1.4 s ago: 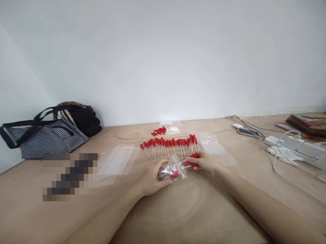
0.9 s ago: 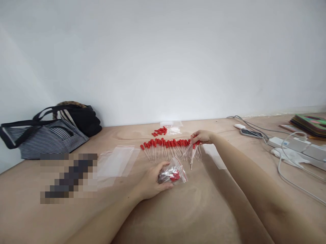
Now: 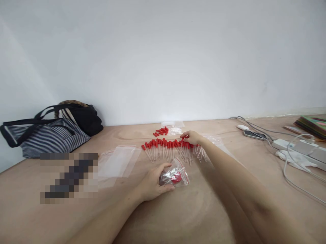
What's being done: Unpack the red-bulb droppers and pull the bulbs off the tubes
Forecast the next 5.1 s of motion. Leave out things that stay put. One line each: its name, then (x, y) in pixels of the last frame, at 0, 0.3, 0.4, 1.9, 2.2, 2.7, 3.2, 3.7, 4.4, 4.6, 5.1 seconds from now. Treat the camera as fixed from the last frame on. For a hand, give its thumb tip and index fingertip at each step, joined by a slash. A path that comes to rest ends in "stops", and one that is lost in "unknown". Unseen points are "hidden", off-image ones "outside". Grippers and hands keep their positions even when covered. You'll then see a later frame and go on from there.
clear zip bag: (175, 174) (174, 174) (174, 174) (178, 178) (178, 177) (174, 174) (169, 177) (172, 171) (178, 174) (178, 174) (222, 148)
bunch of red-bulb droppers: (173, 178) (173, 178) (173, 178) (181, 178) (186, 168) (184, 147) (177, 147) stops
left hand: (175, 188)/(173, 166) (174, 188)/(172, 166) (174, 188)/(172, 166) (176, 189)/(176, 172) (175, 187)/(176, 170) (171, 189)/(170, 165) (163, 182)/(163, 165) (171, 179)/(163, 178) (175, 173)/(171, 167) (175, 173)/(171, 167) (165, 173)/(166, 173)
right hand: (184, 141)/(180, 138) (185, 138)/(181, 134) (189, 143)/(186, 142) (185, 181)/(186, 181) (189, 161)/(189, 161) (181, 139)/(184, 139) (175, 139)/(176, 138) (180, 176)/(185, 174) (192, 156)/(193, 160) (183, 169)/(186, 172) (231, 146)/(233, 144)

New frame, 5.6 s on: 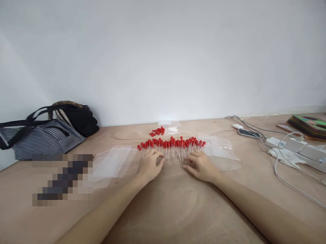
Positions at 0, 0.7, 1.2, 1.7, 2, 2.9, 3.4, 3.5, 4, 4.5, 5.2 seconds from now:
red dropper bulb: hidden hidden hidden hidden (165, 142) (163, 144) (173, 148) (172, 149) (165, 165) (168, 170) (161, 167)
clear dropper tube: hidden hidden hidden hidden hidden hidden (169, 161) (173, 169) (172, 165) (174, 168) (172, 165)
left hand: (164, 159)/(164, 160) (175, 146)/(171, 147) (167, 149)/(166, 152) (168, 150)/(167, 155) (163, 149)/(162, 154) (160, 151)/(161, 155) (169, 159)/(170, 165) (170, 162)/(171, 166) (168, 169)/(170, 167) (166, 171)/(168, 172) (160, 168)/(160, 169)
right hand: (186, 165)/(187, 163) (189, 160)/(189, 159) (182, 157)/(180, 154) (175, 154)/(173, 151) (177, 152)/(173, 149) (174, 152)/(173, 151) (171, 157)/(169, 160) (172, 155)/(170, 161) (174, 167)/(171, 167) (173, 170)/(173, 172) (178, 167)/(177, 168)

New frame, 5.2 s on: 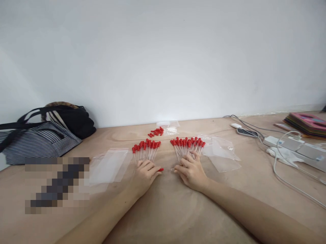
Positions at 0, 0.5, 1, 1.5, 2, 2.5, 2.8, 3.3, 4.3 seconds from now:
red dropper bulb: (161, 169) (134, 155) (128, 160) stops
clear dropper tube: (173, 170) (167, 156) (164, 154) (160, 153) stops
red dropper bulb: hidden hidden hidden (171, 143) (171, 142) (160, 158) (157, 163) (166, 169) (160, 168)
clear dropper tube: hidden hidden hidden (176, 153) (177, 153) (167, 165) (166, 168) (171, 169) (170, 169)
left hand: (159, 170)/(160, 171) (133, 155)/(136, 156) (126, 158)/(133, 161) (164, 155)/(163, 156) (176, 147)/(173, 153) (168, 169)/(167, 177) (166, 172)/(166, 176) (165, 170)/(167, 168) (158, 167)/(161, 168)
right hand: (177, 169)/(177, 170) (167, 156)/(167, 159) (165, 147)/(166, 147) (189, 155)/(189, 157) (188, 154)/(187, 157) (166, 163)/(164, 166) (165, 166)/(164, 169) (171, 170)/(167, 168) (173, 168)/(171, 168)

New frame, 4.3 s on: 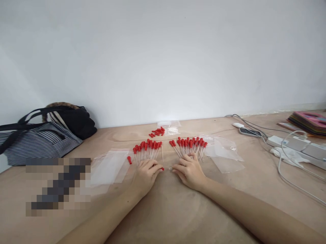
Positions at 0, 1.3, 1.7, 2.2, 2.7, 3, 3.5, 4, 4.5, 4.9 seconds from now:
red dropper bulb: (162, 169) hidden (132, 157) stops
clear dropper tube: (172, 169) (164, 152) stops
red dropper bulb: (171, 143) (171, 143) (171, 143) (171, 146) (159, 170) (162, 172) (162, 174) (161, 173) (146, 159) (123, 157)
clear dropper tube: (177, 152) (177, 152) (177, 152) (179, 155) (166, 171) (168, 173) (168, 174) (167, 173) (170, 162) (167, 149)
left hand: (160, 168)/(162, 169) (152, 153)/(151, 155) (169, 145)/(172, 144) (167, 145)/(171, 147) (159, 171)/(161, 172) (161, 173)/(161, 176) (158, 172)/(158, 177) (158, 170)/(159, 174) (145, 159)/(146, 160) (128, 155)/(124, 156)
right hand: (175, 169)/(173, 169) (190, 149)/(191, 153) (189, 156)/(189, 159) (186, 158)/(186, 159) (167, 170)/(164, 169) (170, 171)/(170, 174) (168, 173)/(171, 176) (168, 171)/(170, 174) (171, 163)/(171, 166) (169, 146)/(171, 149)

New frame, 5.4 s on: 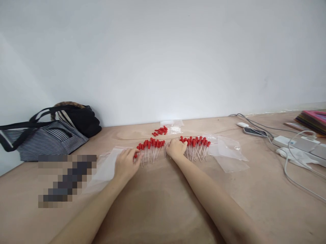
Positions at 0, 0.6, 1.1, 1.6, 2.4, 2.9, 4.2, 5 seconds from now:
red dropper bulb: (175, 142) (175, 142) (167, 141) (169, 169) (170, 175) (146, 150) (130, 154) (130, 154)
clear dropper tube: (180, 149) (180, 148) (176, 148) (177, 170) (176, 175) (178, 154) (173, 150) (173, 150)
red dropper bulb: hidden hidden hidden hidden hidden hidden (183, 140) (169, 168)
clear dropper tube: hidden hidden hidden hidden hidden hidden (190, 153) (177, 167)
left hand: (142, 154)/(139, 155) (161, 170)/(160, 172) (159, 167)/(160, 160) (168, 171)/(170, 172) (168, 173)/(168, 178) (145, 153)/(148, 151) (155, 164)/(156, 164) (166, 174)/(168, 163)
right hand: (169, 143)/(171, 146) (181, 147)/(183, 150) (178, 149)/(181, 150) (178, 171)/(179, 172) (176, 173)/(178, 176) (178, 155)/(176, 156) (183, 144)/(188, 145) (182, 166)/(181, 169)

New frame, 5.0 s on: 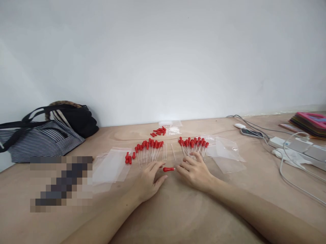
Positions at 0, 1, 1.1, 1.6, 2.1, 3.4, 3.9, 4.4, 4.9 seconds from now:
red dropper bulb: (168, 169) (160, 165) (152, 158) (123, 153) (125, 155) (125, 155) (125, 155) (125, 155) hidden
clear dropper tube: (176, 169) (176, 165) (178, 158) (174, 147) (177, 151) (177, 151) (177, 151) (177, 151) hidden
red dropper bulb: hidden hidden hidden hidden (189, 140) (170, 175) (173, 176) (167, 172) (128, 150)
clear dropper tube: hidden hidden hidden hidden (194, 154) (179, 175) (178, 177) (175, 174) (172, 147)
left hand: (164, 176)/(166, 165) (158, 165)/(161, 165) (152, 158)/(154, 157) (125, 154)/(124, 152) (123, 149)/(124, 155) (172, 176)/(174, 174) (173, 176)/(173, 177) (167, 172)/(168, 175) (130, 151)/(131, 149)
right hand: (181, 168)/(179, 171) (180, 164)/(179, 166) (179, 157)/(179, 159) (174, 145)/(177, 146) (188, 141)/(190, 146) (182, 174)/(183, 175) (178, 174)/(177, 177) (179, 173)/(180, 176) (172, 145)/(174, 148)

